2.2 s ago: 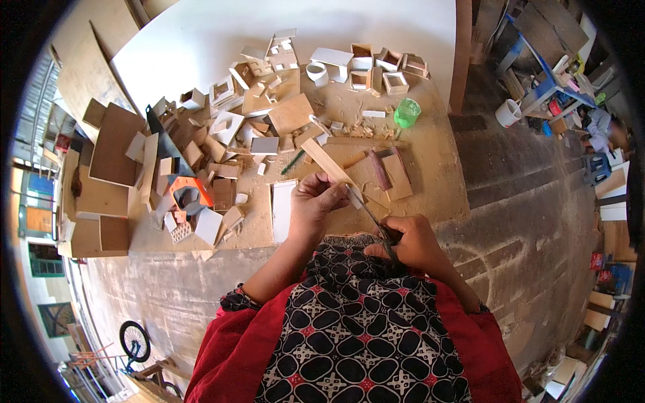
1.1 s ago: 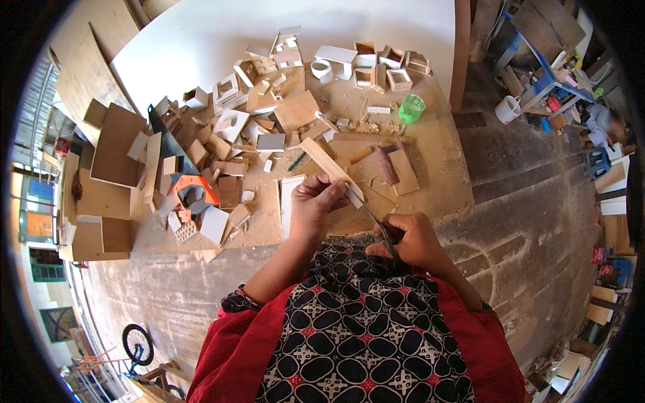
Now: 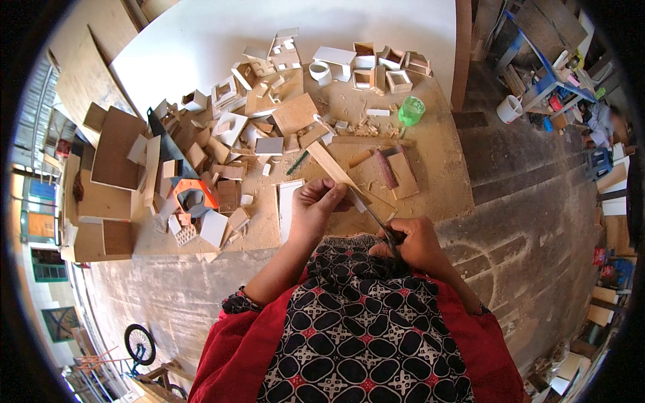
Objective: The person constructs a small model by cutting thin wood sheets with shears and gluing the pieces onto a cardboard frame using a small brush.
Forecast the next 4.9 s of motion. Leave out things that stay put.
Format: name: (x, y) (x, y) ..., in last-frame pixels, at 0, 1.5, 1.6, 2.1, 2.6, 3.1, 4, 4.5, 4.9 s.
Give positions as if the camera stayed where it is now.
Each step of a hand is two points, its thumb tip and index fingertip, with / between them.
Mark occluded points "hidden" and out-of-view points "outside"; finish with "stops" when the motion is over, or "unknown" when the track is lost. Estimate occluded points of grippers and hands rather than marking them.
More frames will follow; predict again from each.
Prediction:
black-handled metal shears: (383, 229) (384, 223) (385, 223) (386, 223) (389, 223) (388, 222) (390, 217) (394, 215) (396, 214)
thin light wood strip: (336, 170) (355, 177) (358, 176) (366, 185) (372, 185) (373, 190) (379, 199) (387, 208) (389, 203)
left hand: (341, 185)/(343, 191) (353, 181)/(356, 187) (355, 180)/(357, 186) (363, 190)/(364, 192) (367, 180)/(369, 185) (368, 182)/(371, 187) (373, 183)/(374, 188) (374, 174)/(376, 182) (377, 173)/(378, 181)
right hand: (371, 252)/(395, 240) (366, 248)/(381, 232) (366, 247)/(382, 232) (367, 245)/(383, 229) (369, 245)/(385, 230) (371, 241)/(384, 227) (376, 238)/(387, 224) (380, 234)/(393, 218) (388, 229)/(392, 217)

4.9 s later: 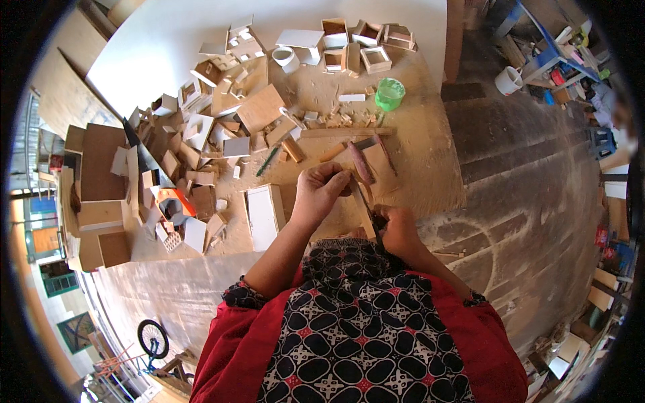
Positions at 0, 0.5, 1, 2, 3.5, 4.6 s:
black-handled metal shears: (372, 215) (380, 202) (392, 197) (407, 162) stops
thin light wood strip: (362, 206) (371, 200) (371, 192) hidden (286, 221) (282, 215)
left hand: (347, 172)/(350, 181) (355, 168)/(358, 177) (345, 165)/(350, 171) (363, 127)/(349, 119) (290, 249)/(289, 245) (286, 243)/(286, 245)
right hand: (366, 228)/(370, 215) (381, 218)/(377, 206) (381, 212)/(385, 200) (421, 114)/(420, 106) (280, 194)/(279, 190) (278, 190)/(269, 186)

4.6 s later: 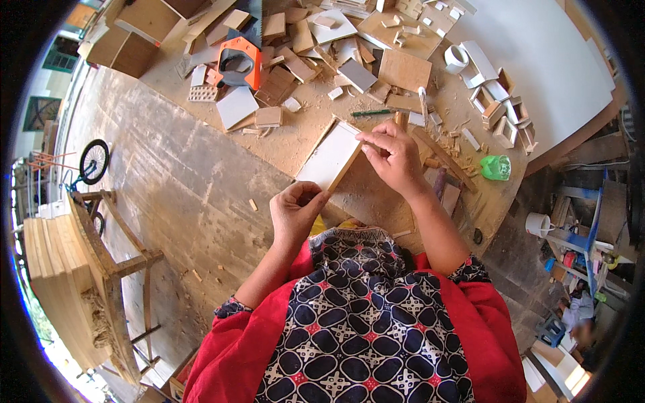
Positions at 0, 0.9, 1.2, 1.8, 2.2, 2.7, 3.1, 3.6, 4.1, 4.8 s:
thin light wood strip: (345, 167) (363, 154) (421, 135) stops
small wooden glue brush with white tip: (423, 103) (423, 103) (423, 103) (439, 105) (398, 161) (380, 154) (355, 188) (368, 183) (512, 175) (503, 164)
left hand: (324, 193)/(320, 194) (315, 206)/(319, 199) (329, 205)/(333, 199) (375, 206)/(382, 200) (326, 196)/(295, 139) (334, 201)/(290, 157) (335, 198)/(301, 161) (334, 196)/(303, 158) (327, 200)/(281, 157) (325, 199)/(284, 159)
right hand: (366, 146)/(363, 136) (396, 144)/(397, 140) (446, 144)/(446, 139) (440, 115)/(438, 114) (409, 173)/(405, 163) (392, 166)/(389, 153) (372, 204)/(368, 189) (384, 193)/(382, 182) (518, 177)/(518, 173) (505, 168)/(503, 167)

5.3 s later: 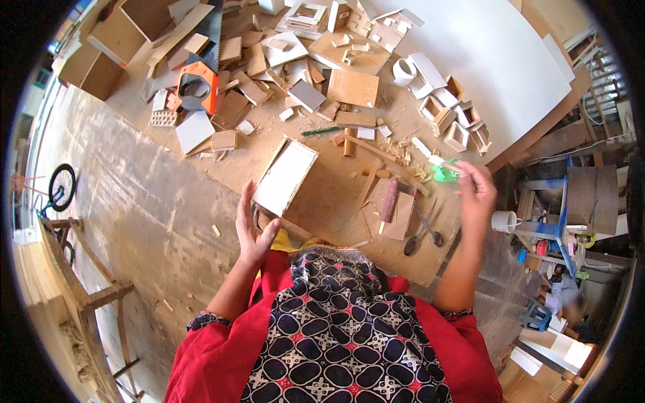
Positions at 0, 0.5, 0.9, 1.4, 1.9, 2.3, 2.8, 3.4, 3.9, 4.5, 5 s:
small wooden glue brush with white tip: (448, 166) (338, 160) (331, 172) (310, 204) (308, 215) (473, 176) (455, 165) (468, 173) (310, 208) (315, 206) (308, 215)
right hand: (462, 172)/(459, 164) (354, 163)/(350, 154) (343, 185)/(339, 172) (322, 221)/(314, 209) (322, 222)/(319, 212) (478, 183)/(479, 179) (460, 164)/(458, 165) (479, 174)/(479, 173) (327, 212)/(328, 205) (330, 212)/(331, 208) (326, 219)/(327, 214)

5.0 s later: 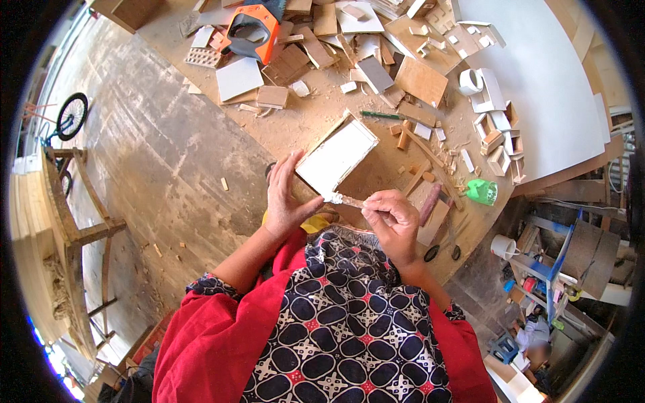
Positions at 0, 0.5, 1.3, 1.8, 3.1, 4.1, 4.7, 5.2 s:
small wooden glue brush with white tip: (349, 201) (370, 181) (350, 195) (365, 126) (335, 143) (313, 153) (315, 152) (323, 145)
right hand: (367, 210)/(370, 206) (383, 193)/(386, 188) (366, 195)/(362, 193) (379, 135)/(382, 131) (355, 141)/(352, 136) (325, 140)/(325, 135) (330, 142)/(326, 137) (355, 142)/(342, 136)

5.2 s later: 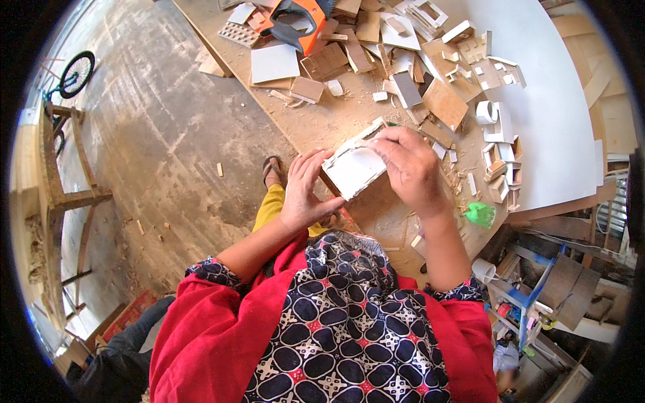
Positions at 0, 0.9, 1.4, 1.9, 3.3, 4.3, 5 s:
small wooden glue brush with white tip: (357, 147) (392, 138) (396, 131) (462, 147) hidden hidden hidden
white-topped rectangular model box: (356, 163) (360, 161) (362, 159) (359, 159) (355, 155) (364, 151) (372, 156)
left hand: (340, 198)/(331, 152) (340, 198)/(331, 153) (340, 198)/(329, 154) (325, 198)/(305, 160) (339, 195)/(320, 150) (348, 190)/(331, 141) (321, 166)/(321, 121)
right hand: (387, 151)/(378, 142) (405, 154)/(399, 150) (408, 150)/(404, 145) (466, 165)/(471, 159) (395, 164)/(395, 142) (396, 140)/(397, 126) (387, 172)/(386, 141)

